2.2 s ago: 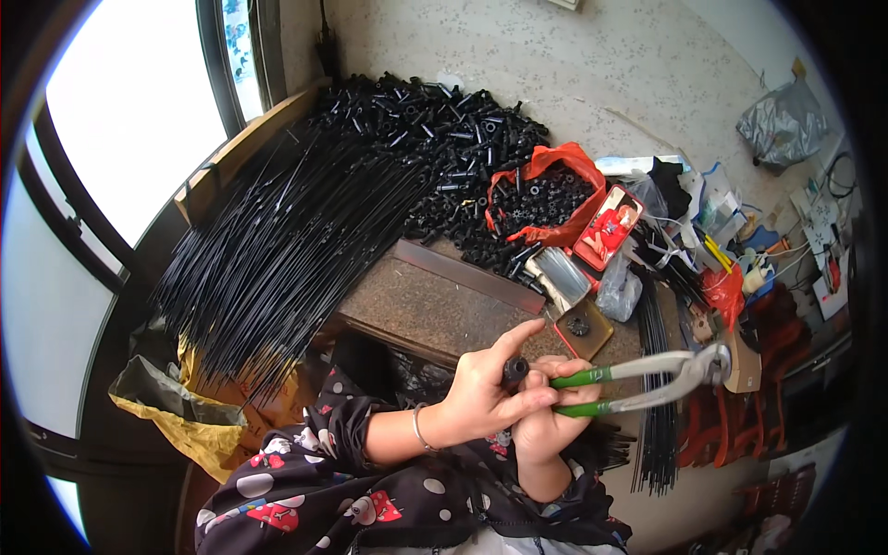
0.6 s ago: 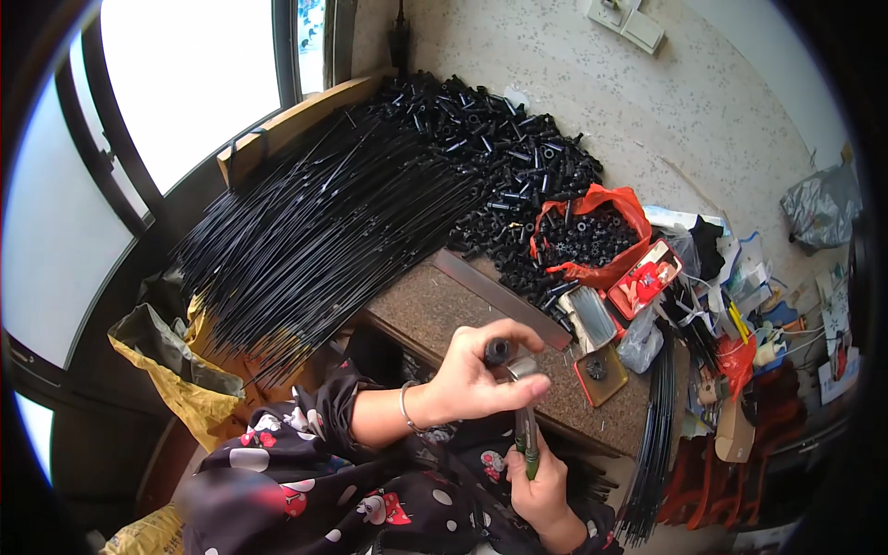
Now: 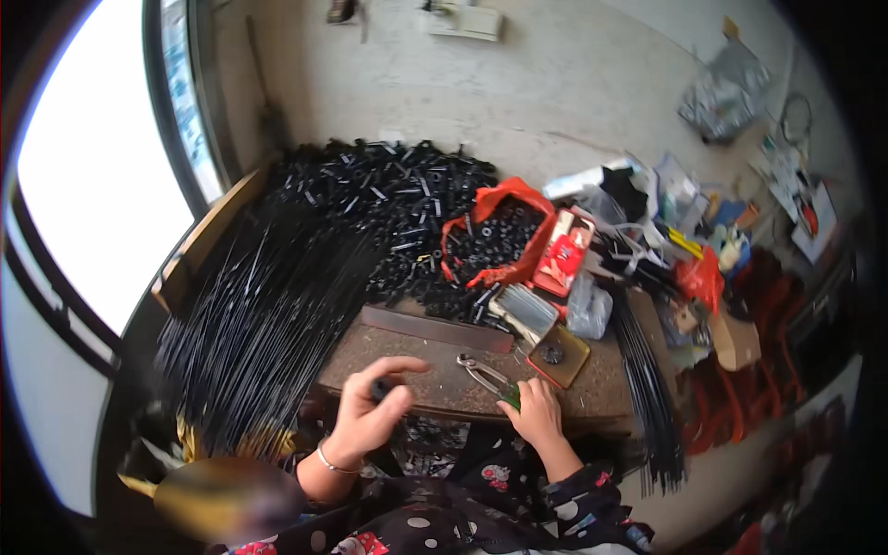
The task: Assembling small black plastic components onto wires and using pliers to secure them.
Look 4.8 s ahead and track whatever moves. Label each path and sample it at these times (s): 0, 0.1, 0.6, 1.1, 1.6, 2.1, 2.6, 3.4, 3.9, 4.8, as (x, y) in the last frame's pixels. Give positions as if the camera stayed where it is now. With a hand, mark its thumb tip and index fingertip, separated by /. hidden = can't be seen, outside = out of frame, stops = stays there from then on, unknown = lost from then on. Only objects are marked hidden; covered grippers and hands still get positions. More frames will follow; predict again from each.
black rib assembly with plastic hub: (380, 390) (340, 356) hidden hidden hidden hidden hidden hidden hidden hidden
bundle of black metal ribs: hidden hidden hidden hidden hidden (216, 266) (212, 237) (434, 229) (426, 250) (425, 272)
left hand: (409, 389)/(422, 369) (356, 361)/(377, 330) (372, 346)/(345, 302) (306, 351)/(269, 321) (229, 290)/(223, 292) (216, 283)/(212, 283) (218, 252)/(208, 256) (451, 234)/(442, 237) (436, 245)/(454, 255) (437, 285)/(450, 281)
right hand: (504, 403)/(520, 387) (501, 407)/(516, 386) (649, 392)/(665, 372) (647, 397)/(658, 382) (579, 400)/(585, 382) (493, 397)/(490, 379) (490, 398)/(487, 380) (517, 405)/(512, 386) (429, 400)/(430, 365) (568, 326)/(556, 322)

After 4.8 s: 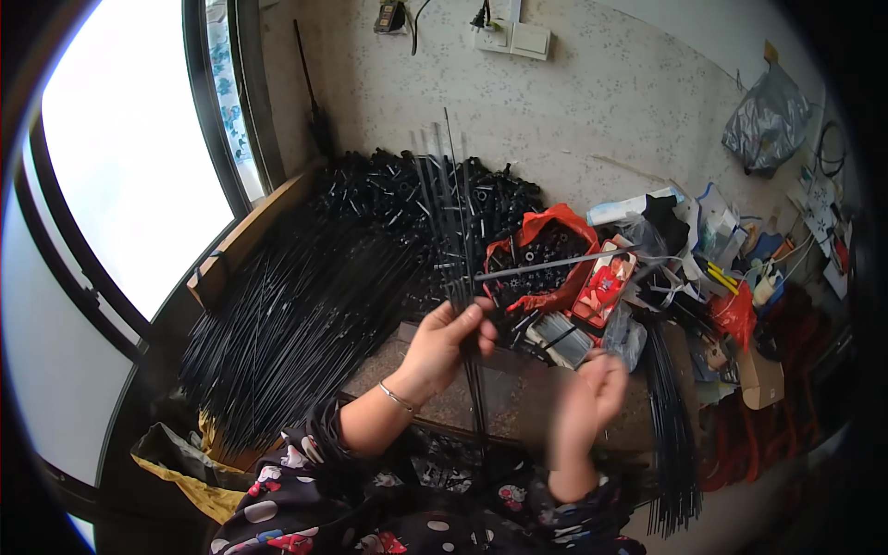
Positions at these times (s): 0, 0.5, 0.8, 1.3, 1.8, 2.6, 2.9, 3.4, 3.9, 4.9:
bundle of black metal ribs: (463, 298) (509, 303) (514, 307) (509, 390) (480, 369) (477, 381) (472, 378) (483, 352) (484, 345) (476, 353)
thin metal wire: hidden hidden hidden hidden hidden hidden hidden hidden (521, 380) (528, 403)
left hand: (474, 313)/(488, 309) (519, 328)/(529, 317) (525, 346)/(533, 337) (488, 456)/(495, 452) (477, 428)/(492, 403) (486, 441)/(505, 424) (483, 438)/(497, 426) (498, 425)/(515, 415) (507, 394)/(514, 384) (510, 418)/(521, 405)
right hand: (601, 361)/(589, 356) (501, 401)/(502, 385) (476, 432)/(475, 417) (532, 339)/(491, 350) (560, 386)/(498, 395) (485, 424)/(477, 414) (493, 417)/(482, 399) (567, 347)/(565, 344) (540, 377)/(531, 363) (539, 410)/(523, 397)

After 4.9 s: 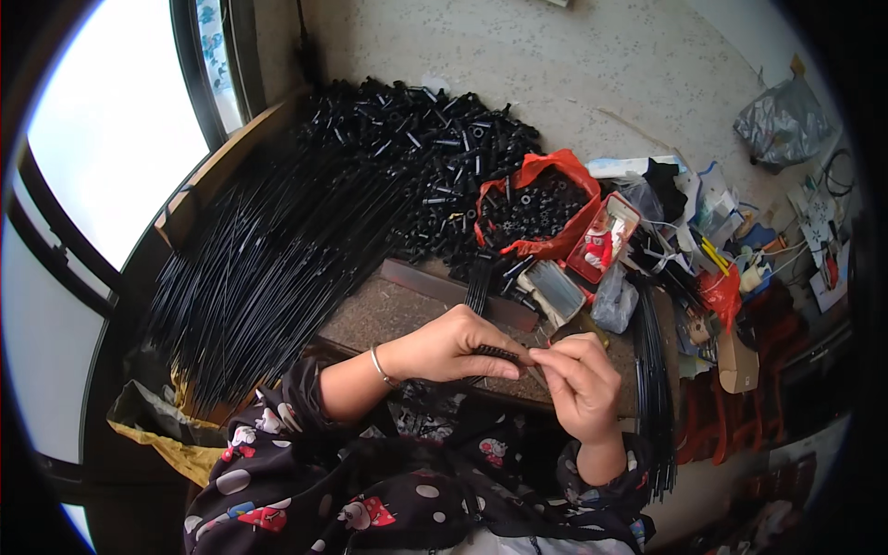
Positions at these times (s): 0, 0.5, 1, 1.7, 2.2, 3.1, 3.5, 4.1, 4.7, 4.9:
bundle of black metal ribs: (475, 305) (473, 305) (473, 312) (452, 336) stops
left hand: (510, 380)/(521, 367) (506, 386)/(519, 370) (497, 392)/(509, 375) (435, 400)/(462, 359) unknown
right hand: (541, 374)/(528, 360) (538, 377)/(527, 363) (510, 372)/(497, 351) (555, 294)/(552, 292) (558, 305)/(558, 304) (507, 315)/(500, 307) (503, 314)/(495, 305) (500, 305)/(490, 301) (495, 304)/(489, 301) (498, 296)/(494, 293)

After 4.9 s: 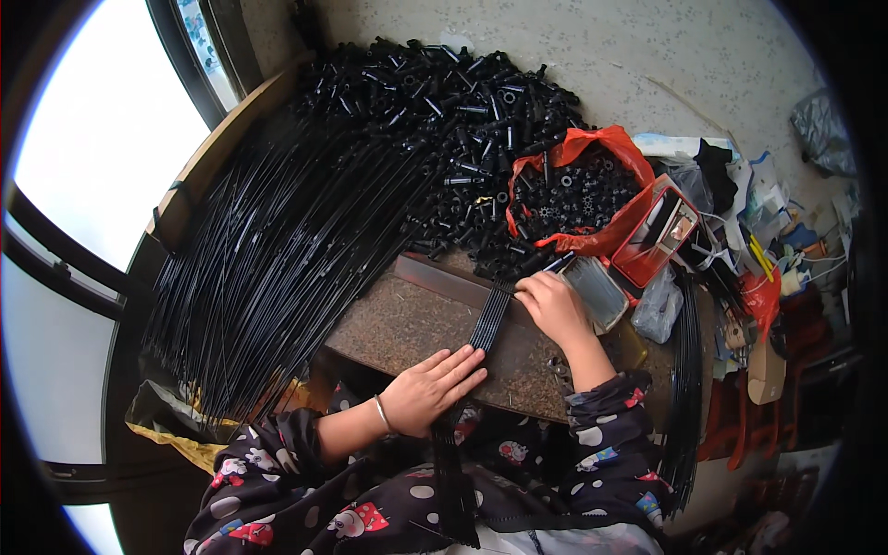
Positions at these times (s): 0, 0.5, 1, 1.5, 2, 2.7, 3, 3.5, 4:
right hand: (532, 293)/(527, 289) (543, 304)/(536, 298) (601, 300)/(600, 297) (545, 308)/(539, 299) (540, 312)/(532, 305) (536, 307)/(528, 300) (546, 303)/(538, 295) (585, 278)/(587, 267) (661, 304)/(666, 305)

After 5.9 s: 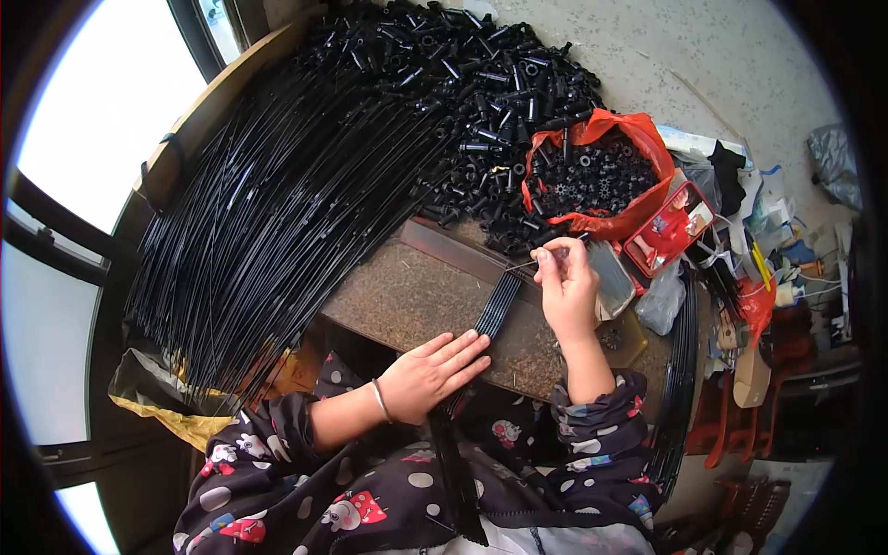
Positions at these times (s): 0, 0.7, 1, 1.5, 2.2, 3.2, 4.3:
bundle of black metal ribs: (488, 326) (481, 323) (485, 325) (493, 347) (493, 336) (475, 449) (468, 424)
small metal awl: (534, 261) (685, 319) hidden hidden hidden hidden hidden
left hand: (441, 400)/(486, 356) (442, 398)/(479, 354) (445, 402)/(482, 357) (459, 423)/(487, 356) (513, 356)/(499, 364) (510, 493)/(559, 464) (439, 180)/(434, 169)
right hand: (542, 257)/(547, 250) (688, 297)/(696, 292) (662, 303)/(668, 292) (469, 447)/(458, 400) (510, 496)/(504, 425) (507, 366)/(495, 359) (504, 368)/(496, 357)

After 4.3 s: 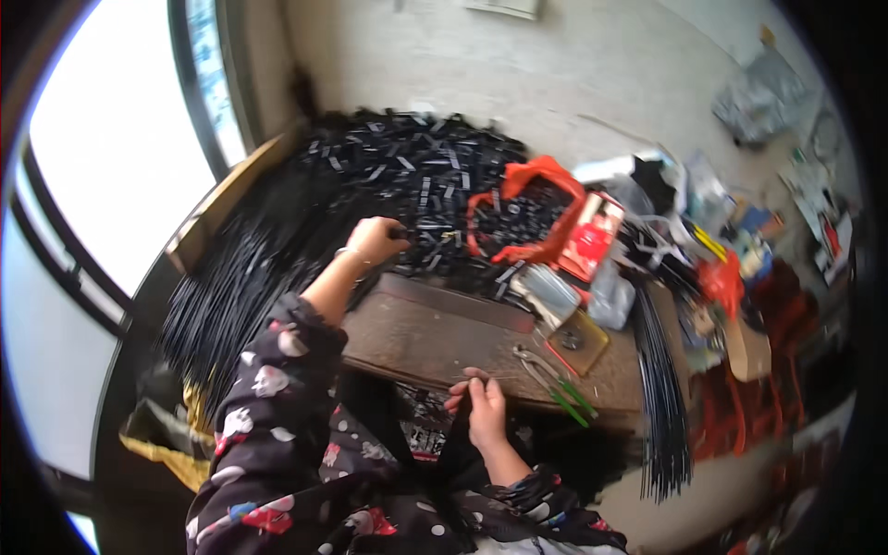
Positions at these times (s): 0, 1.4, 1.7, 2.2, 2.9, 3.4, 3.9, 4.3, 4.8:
bundle of black metal ribs: (455, 437) (444, 458) (446, 455) (439, 473) (434, 459) (437, 460) (439, 461) (438, 463) (436, 473)
long black plastic sleeve: (397, 233) (393, 341) (393, 355) (393, 380) (399, 372) (403, 376) (419, 388) (418, 384) (403, 387)
small black plastic hub: hidden (411, 365) (422, 361) (431, 385) (442, 376) (447, 379) (449, 379) (449, 378) (433, 405)
left hand: (402, 248)/(398, 241) (418, 349)/(414, 347) (415, 350)/(410, 348) (422, 391)/(432, 384) (431, 386)/(439, 371) (435, 387)/(441, 372) (446, 400)/(444, 379) (442, 401)/(442, 388) (420, 415)/(430, 401)
right hand: (475, 381)/(468, 375) (466, 391)/(465, 386) (476, 388)/(473, 383) (467, 400)/(464, 393) (450, 390)/(454, 382) (455, 394)/(458, 386) (457, 396)/(461, 388) (456, 399)/(453, 393) (442, 417)/(427, 411)

